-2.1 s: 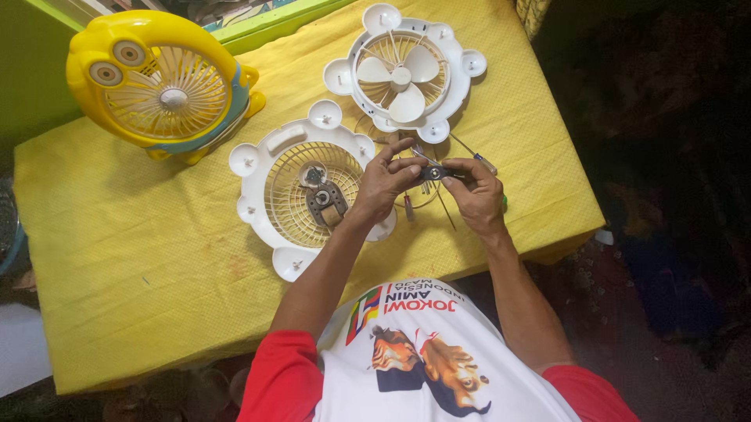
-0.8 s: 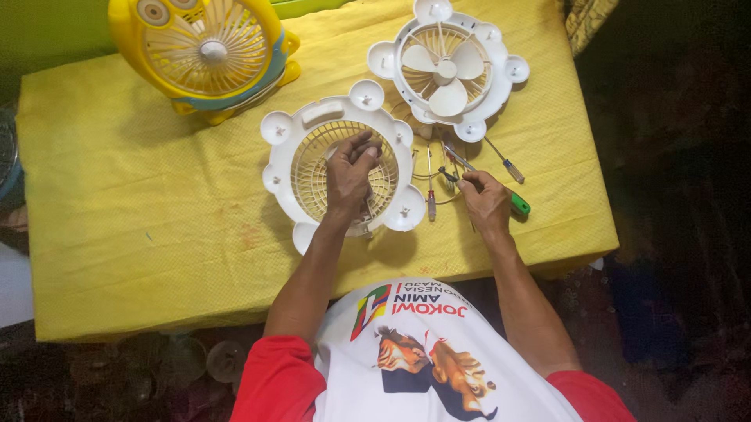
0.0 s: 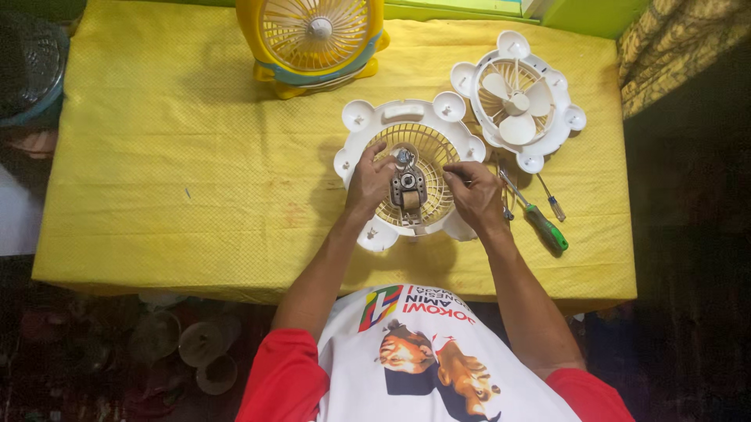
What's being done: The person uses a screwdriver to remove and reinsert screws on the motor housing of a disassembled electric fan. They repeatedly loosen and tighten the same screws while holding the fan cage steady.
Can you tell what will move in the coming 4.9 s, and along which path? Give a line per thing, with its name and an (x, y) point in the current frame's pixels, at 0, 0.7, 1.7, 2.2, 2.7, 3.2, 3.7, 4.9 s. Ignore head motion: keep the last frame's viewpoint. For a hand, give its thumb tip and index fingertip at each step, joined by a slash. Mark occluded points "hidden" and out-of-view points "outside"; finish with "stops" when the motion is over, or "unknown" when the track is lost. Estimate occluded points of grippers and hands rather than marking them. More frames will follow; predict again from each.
green-handled screwdriver: (535, 216) (535, 216) (527, 209) (560, 207) (494, 162) (443, 141) stops
left hand: (393, 166)/(384, 143) (478, 181)/(479, 177) (530, 220)/(536, 207) (538, 206)/(564, 190) (466, 177)/(472, 164) (435, 156)/(435, 145) stops
right hand: (449, 173)/(449, 167) (536, 192)/(537, 187) (548, 241)/(561, 225) (582, 232)/(596, 215) (506, 171)/(531, 141) (441, 146)/(455, 112) (439, 142)/(448, 114) (428, 141)/(452, 113)

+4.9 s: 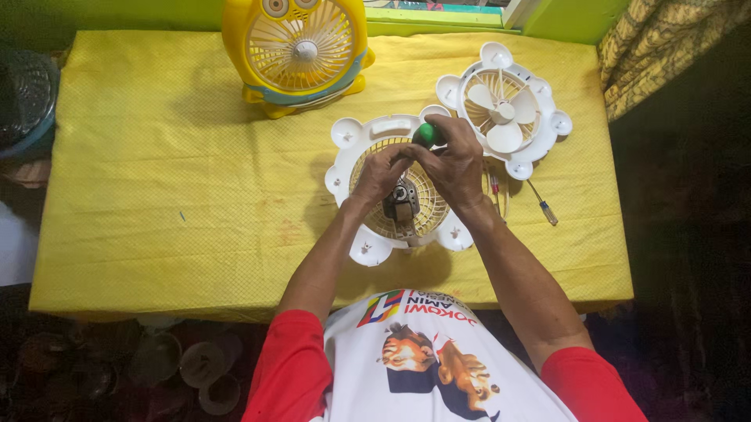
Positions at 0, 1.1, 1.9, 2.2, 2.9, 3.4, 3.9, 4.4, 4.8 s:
left hand: (414, 158)/(416, 151) (412, 161)/(415, 155) (413, 166)/(415, 157) (414, 166)/(415, 157) (411, 166)/(412, 158) (409, 167)/(412, 158) (409, 167)/(411, 159) (408, 168)/(410, 160) (392, 161)/(405, 151)
right hand: (405, 146)/(426, 119) (407, 147)/(429, 121) (415, 151)/(415, 114) (409, 149)/(417, 111) (410, 152)/(413, 118) (416, 153)/(417, 115) (417, 149)/(416, 119) (423, 153)/(418, 118) (422, 152)/(420, 121)

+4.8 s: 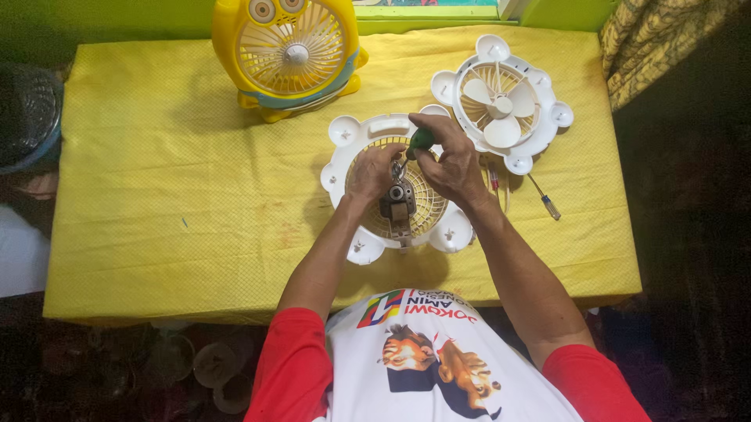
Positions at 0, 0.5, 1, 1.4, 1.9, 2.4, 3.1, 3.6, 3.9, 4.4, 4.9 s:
green-handled screwdriver: (415, 145) (418, 143) (418, 145) (418, 145) (439, 139) (451, 147) (454, 146) (455, 146) (455, 148) (453, 145) (415, 148)
left hand: (392, 158)/(404, 147) (398, 163)/(408, 147) (397, 164)/(406, 146) (396, 165)/(406, 145) (398, 166)/(405, 146) (395, 160)/(401, 145) (395, 160)/(401, 146) (396, 160)/(401, 145) (395, 160)/(403, 145) (381, 160)/(385, 140) (377, 177)/(381, 146)
right hand: (417, 148)/(413, 116) (420, 148)/(417, 114) (418, 150)/(416, 116) (417, 150)/(419, 115) (434, 141)/(448, 109) (447, 150)/(461, 116) (452, 149)/(465, 116) (452, 149)/(465, 117) (452, 150)/(467, 118) (454, 147)/(468, 116) (414, 153)/(421, 120)

